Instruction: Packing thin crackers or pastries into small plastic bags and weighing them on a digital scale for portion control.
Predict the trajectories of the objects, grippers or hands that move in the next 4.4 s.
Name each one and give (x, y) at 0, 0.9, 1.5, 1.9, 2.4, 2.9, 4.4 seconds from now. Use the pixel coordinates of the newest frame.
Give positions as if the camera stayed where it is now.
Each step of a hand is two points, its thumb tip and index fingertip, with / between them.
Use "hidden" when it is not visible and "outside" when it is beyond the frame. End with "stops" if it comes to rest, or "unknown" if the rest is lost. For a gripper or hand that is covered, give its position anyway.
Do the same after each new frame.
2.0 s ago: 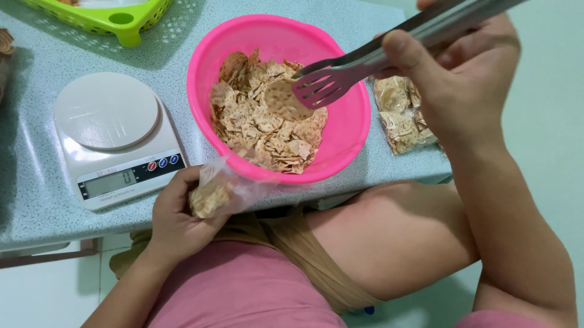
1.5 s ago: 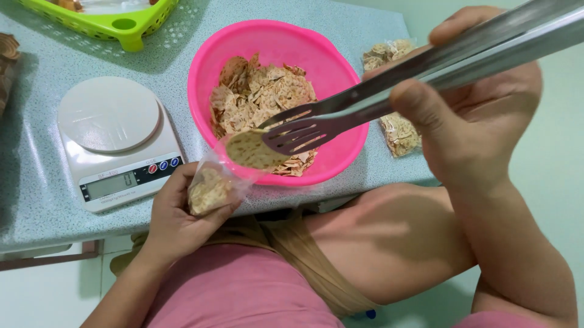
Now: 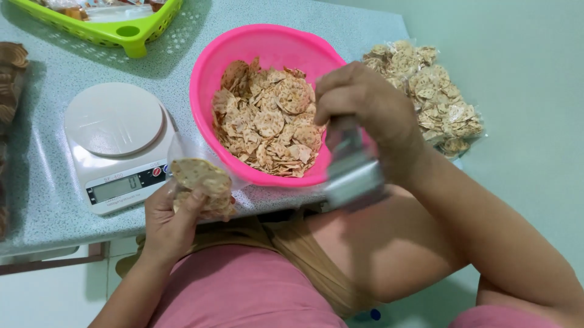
metal tongs: (349, 155) (319, 200) (332, 146) (323, 150) (325, 149) (329, 139) (349, 94)
small clear bag of crackers: (205, 190) (225, 201) (100, 138) (95, 123) (126, 115) (127, 118) (128, 121)
whole round cracker: (199, 175) (223, 198) (112, 156) (78, 125) (127, 95) (129, 82) (128, 86)
left hand: (202, 192)/(209, 180) (241, 231)/(228, 185) (157, 166)/(135, 145) (100, 125)/(75, 113) (119, 94)/(75, 67) unknown
right hand: (321, 115)/(317, 120) (289, 181)/(276, 176) (316, 136)/(307, 116) (315, 136)/(305, 123) (316, 140)/(307, 126) (324, 157)/(299, 116) (322, 121)/(327, 117)

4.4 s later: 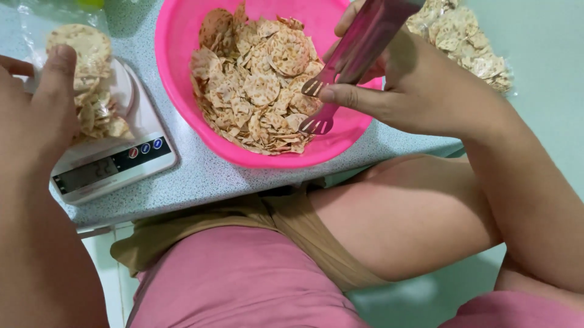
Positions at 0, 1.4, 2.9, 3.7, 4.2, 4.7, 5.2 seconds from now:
metal tongs: (358, 53) (400, 15) (458, 74) (462, 73) (455, 84) (528, 68) (541, 64)
small clear bag of crackers: (87, 96) (234, 110) (303, 124) (319, 141) (326, 154) (323, 123) (296, 115)
whole round cracker: (80, 50) (9, 155) outside (290, 24) (305, 93) (307, 26) (307, 43)
left hand: (61, 51)/(6, 41) (220, 152)/(227, 144) (70, 50)/outside outside/(240, 30) (321, 41)/(276, 84) (322, 50)/outside (333, 15)/outside
right hand: (322, 91)/(330, 85) (283, 94)/(321, 48) (387, 36)/(398, 79) (330, 19)/(383, 79) (338, 27)/(388, 82) (357, 9)/(409, 65) (372, 20)/(426, 38)

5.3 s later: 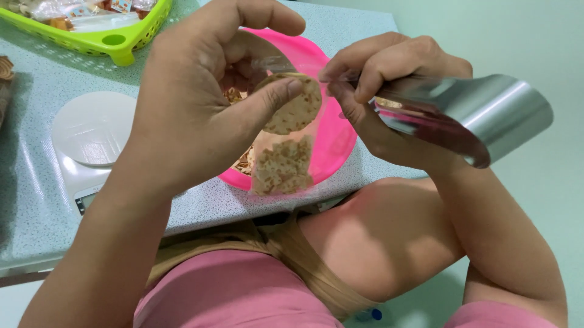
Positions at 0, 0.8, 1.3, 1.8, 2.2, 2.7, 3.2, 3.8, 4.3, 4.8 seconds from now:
metal tongs: (440, 111) (434, 113) (399, 133) (435, 127) (403, 139) (371, 141) (359, 146) (465, 47) (379, 60) (366, 71)
small clear bag of crackers: (283, 146) (281, 129) (284, 134) (292, 115) (285, 119) (284, 124) (278, 137) (93, 90) (89, 119) (113, 127)
whole round cracker: (288, 104) (271, 139) (278, 131) (282, 134) (278, 134) (279, 139) (275, 151) (88, 92) (79, 113) (107, 122)
left hand: (304, 84)/(293, 30) (280, 100)/(286, 91) (302, 145)/(284, 87) (306, 177)/(290, 108) (298, 173)/(297, 122) (287, 173)/(291, 134) (300, 166)/(288, 132) (121, 107)/(112, 78) (85, 105)/(78, 103) (90, 98)/(81, 94)
right hand: (334, 87)/(365, 94) (327, 119)/(356, 117) (318, 127)/(334, 128) (336, 108)/(367, 110) (317, 140)/(344, 142) (310, 141)/(329, 143) (308, 143)/(318, 136) (400, 51)/(437, 25) (337, 57)/(345, 43) (320, 68)/(327, 56)

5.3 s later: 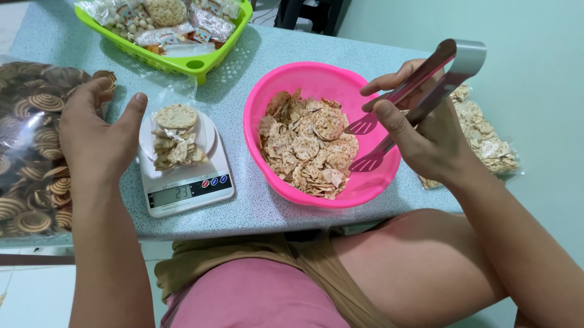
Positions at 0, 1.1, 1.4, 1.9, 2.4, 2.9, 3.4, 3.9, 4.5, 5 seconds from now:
metal tongs: (418, 102) (399, 104) (391, 107) (375, 113) (350, 125) (403, 98) (456, 124) (464, 139) (443, 145) (473, 100)
small clear bag of crackers: (176, 135) (177, 128) (226, 178) (248, 203) (256, 201) (260, 202) (257, 204) (262, 208) (263, 214) (241, 195)
whole round cracker: (176, 117) (177, 128) (229, 178) (244, 194) (254, 205) (259, 208) (257, 208) (258, 216) (258, 220) (245, 206)
small broken cracker piece: hidden hidden hidden hidden (309, 140) (309, 123) (278, 175) (286, 177) (285, 198) hidden
left hand: (140, 95)/(111, 82) (127, 92)/(125, 94) (191, 157)/(184, 158) (255, 223)/(233, 167) (261, 214)/(259, 185) (274, 221)/(260, 184) (271, 231)/(257, 183) (271, 239)/(268, 190) (266, 241)/(264, 190) (268, 234)/(248, 181)
right hand: (379, 101)/(381, 84) (376, 122)/(385, 98) (366, 130)/(373, 101) (350, 136)/(347, 108) (336, 147)/(342, 137) (371, 112)/(386, 83) (424, 148)/(454, 107) (400, 174)/(433, 132) (381, 183)/(399, 136) (485, 109)/(498, 55)

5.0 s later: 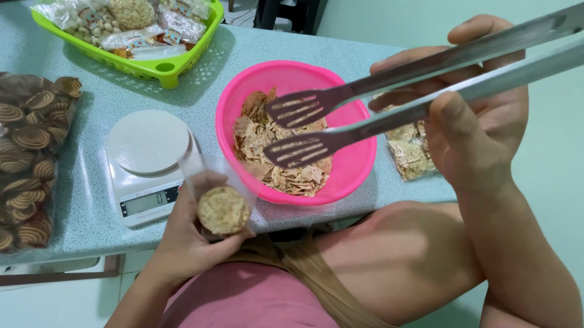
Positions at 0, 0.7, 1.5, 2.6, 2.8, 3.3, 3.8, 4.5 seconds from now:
metal tongs: (424, 91) (401, 87) (392, 90) (366, 81) stops
small clear bag of crackers: (219, 199) (123, 122) (139, 130) (159, 107) (282, 134) (349, 132) (353, 127) (355, 135)
whole round cracker: (223, 210) (128, 118) (135, 107) (159, 107) (283, 132) (339, 137) (347, 133) (363, 122)
left hand: (248, 236)/(225, 184) (128, 97)/(128, 101) (80, 81)/(65, 77) (94, 81)/(95, 83) (248, 99)/(247, 98) (342, 135)/(343, 115) (338, 133)/(343, 115) (342, 100)/(334, 115)
right hand: (439, 100)/(450, 47) (355, 109)/(360, 92) (351, 115)/(355, 93) (390, 59)/(418, 26) (339, 121)/(323, 90) (404, 83)/(380, 82) (401, 80)/(380, 88) (403, 76)/(374, 89)

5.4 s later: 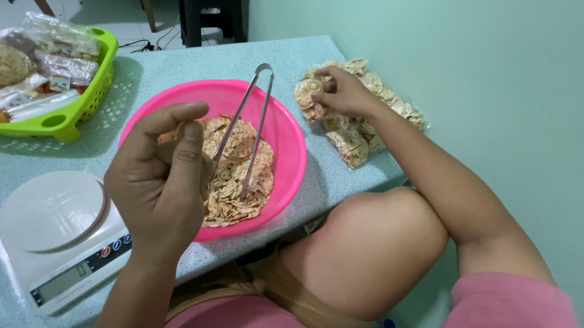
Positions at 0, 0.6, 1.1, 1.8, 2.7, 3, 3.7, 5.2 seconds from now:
metal tongs: (245, 132) (245, 132) (245, 135) (245, 137) (240, 145) (248, 147) (249, 130) (263, 138)
small clear bag of crackers: (312, 98) (281, 100) stops
left hand: (194, 129)/(200, 107) (187, 96)/outside (201, 68)/(260, 28) (11, 204)/outside (151, 200)/(146, 194) (86, 201)/(73, 193) outside (271, 224)/(267, 198)
right hand: (314, 97)/(314, 75) outside (211, 84)/(163, 12) (260, 73)/(265, 81) (243, 156)/(223, 117) (242, 170)/(226, 137) (236, 167)/(226, 136) (287, 163)/(281, 154)

